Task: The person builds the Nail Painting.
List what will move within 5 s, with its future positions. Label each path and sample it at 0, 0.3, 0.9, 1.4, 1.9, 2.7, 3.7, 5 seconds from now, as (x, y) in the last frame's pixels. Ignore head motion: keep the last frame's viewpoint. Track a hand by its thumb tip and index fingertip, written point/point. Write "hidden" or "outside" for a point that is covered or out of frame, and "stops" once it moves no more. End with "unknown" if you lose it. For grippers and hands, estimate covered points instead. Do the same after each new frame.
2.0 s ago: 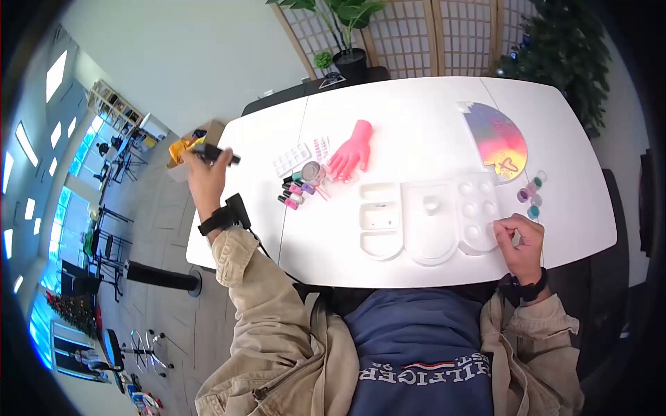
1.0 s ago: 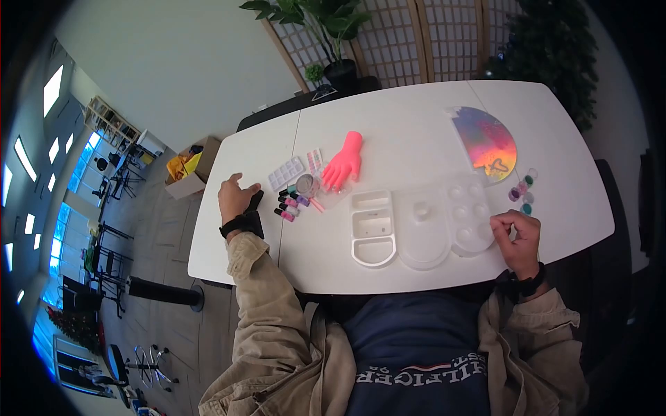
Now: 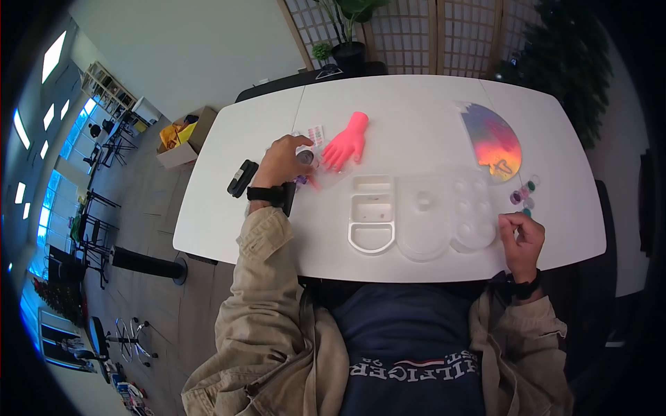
round grey coiled bundle: (306, 158) (305, 158) (298, 142) (380, 207) stops
small clear plastic lid: (332, 178) (332, 178) (332, 178) (332, 178) (332, 178) (332, 178) (340, 171) (359, 202)
left hand: (309, 171)/(309, 145) (308, 176)/(311, 151) (303, 153)/(304, 131) (374, 221)/(391, 200) (371, 226)/(386, 203) (372, 214)/(383, 204) (338, 179)/(339, 164) (350, 210)/(366, 189)

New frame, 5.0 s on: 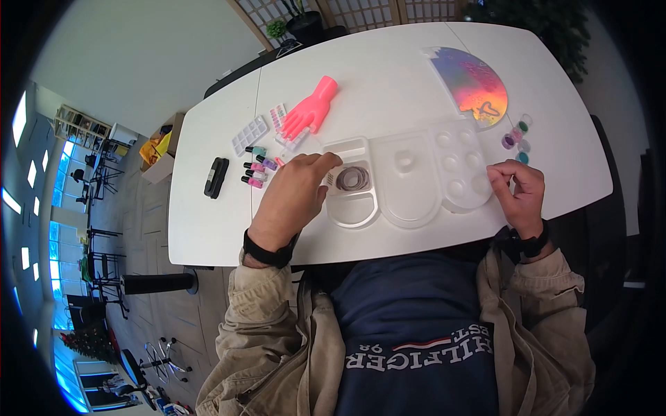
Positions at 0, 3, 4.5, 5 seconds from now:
small clear plastic lid: (332, 177) (349, 177) stops
left hand: (324, 188)/(335, 162) (339, 196)/(342, 167) (343, 195)/(341, 167) unknown

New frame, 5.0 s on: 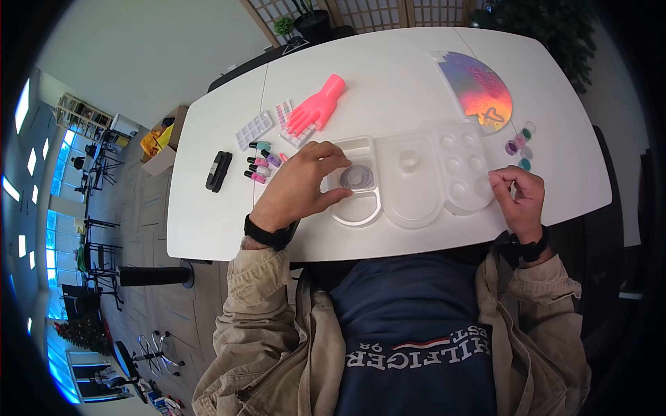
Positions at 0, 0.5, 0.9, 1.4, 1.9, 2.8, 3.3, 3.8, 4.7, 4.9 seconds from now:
pink practice hand: (317, 106) (317, 106) (317, 106) (317, 106) (317, 106) (319, 104) (349, 73) (429, 120) (418, 166) (419, 164)

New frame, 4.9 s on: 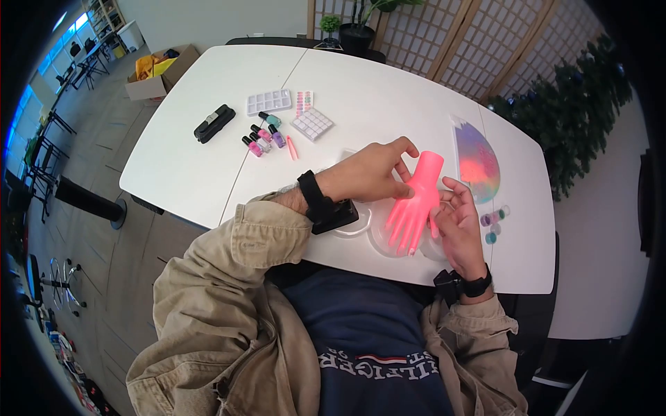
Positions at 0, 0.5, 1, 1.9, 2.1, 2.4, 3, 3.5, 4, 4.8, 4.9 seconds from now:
pink practice hand: (417, 202) (411, 202) (409, 202) (408, 205) (409, 206) (412, 203) (416, 197) (400, 182) stops
white plastic organizer tray: (393, 215) (393, 215) (393, 215) (393, 215) (393, 215) (393, 215) (402, 205) (389, 196) stops
left hand: (409, 193)/(412, 159) (403, 193)/(402, 162) (399, 191)/(408, 164) (396, 201)/(400, 193) (397, 201)/(401, 193) (398, 208)/(402, 192) (390, 208)/(405, 183) (369, 159)/(387, 156) (391, 144)/(402, 141) (406, 163)/(421, 162) (406, 164)/(419, 162)
right hand: (435, 206)/(441, 179) (425, 214)/(426, 192) (425, 218)/(425, 196) (423, 223)/(422, 206) (423, 225)/(421, 206) (429, 227)/(423, 208) (445, 221)/(454, 204) (418, 242)/(421, 233) (459, 213)/(472, 200) (459, 199)/(471, 196) (462, 199)/(472, 197)

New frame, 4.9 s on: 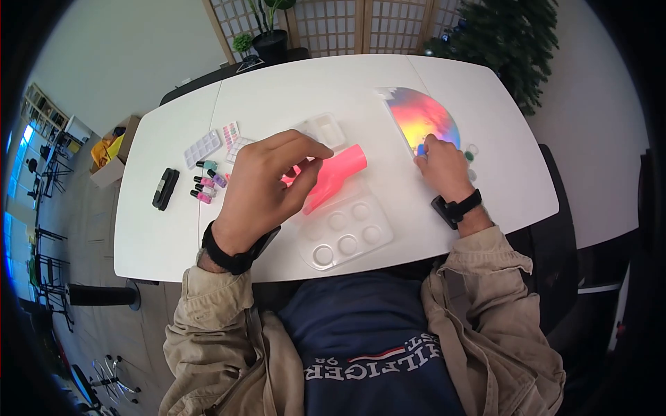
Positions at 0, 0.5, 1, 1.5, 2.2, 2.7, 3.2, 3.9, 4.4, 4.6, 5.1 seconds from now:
holographic semicircular panel: (424, 120) (421, 116) (397, 87) (308, 112) (360, 133) (415, 133) (386, 152) (368, 143) (366, 146) (367, 155) (368, 159)
left hand: (311, 164)/(324, 156) (317, 165)/(323, 157) (314, 142)/(309, 125) (257, 108)/(289, 100) (299, 126)/(288, 93) (304, 145)/(296, 111) (326, 191)/(317, 145) (332, 194)/(320, 141) (369, 148)/(374, 100) (373, 160)/(382, 108) (369, 159)/(378, 111)
right hand: (418, 159)/(428, 153) (428, 155)/(428, 152) (450, 131)/(447, 111) (386, 189)/(373, 173) (449, 150)/(449, 136) (445, 138)/(459, 135) (409, 150)/(420, 143) (378, 171)/(387, 150) (374, 182)/(376, 125) (372, 183)/(377, 126) (371, 179)/(372, 126)

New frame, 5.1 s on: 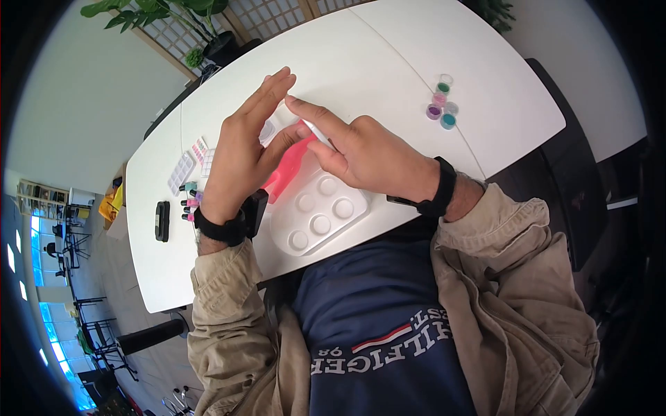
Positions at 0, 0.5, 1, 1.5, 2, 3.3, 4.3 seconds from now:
white plastic organizer tray: (301, 183) (301, 183) (301, 183) (301, 183) (297, 153) (296, 163) (296, 163)
holographic semicircular panel: (314, 129) (312, 128) (314, 128) (304, 102) (287, 84) (269, 101) (269, 101)
purple glitter jar: (434, 111) (434, 111) (434, 111) (434, 111) (434, 111) (419, 116) (323, 121)
left hand: (307, 130)/(297, 77) (304, 132)/(293, 79) (303, 143)/(282, 73) (240, 188)/(225, 149) (271, 204)/(261, 172) (238, 187)/(229, 175) (250, 190)/(244, 179)
right hand: (317, 151)/(292, 96) (316, 152)/(295, 101) (321, 160)/(301, 96) (361, 137)/(347, 79) (364, 138)/(361, 111) (421, 121)/(424, 117) (349, 136)/(330, 122)

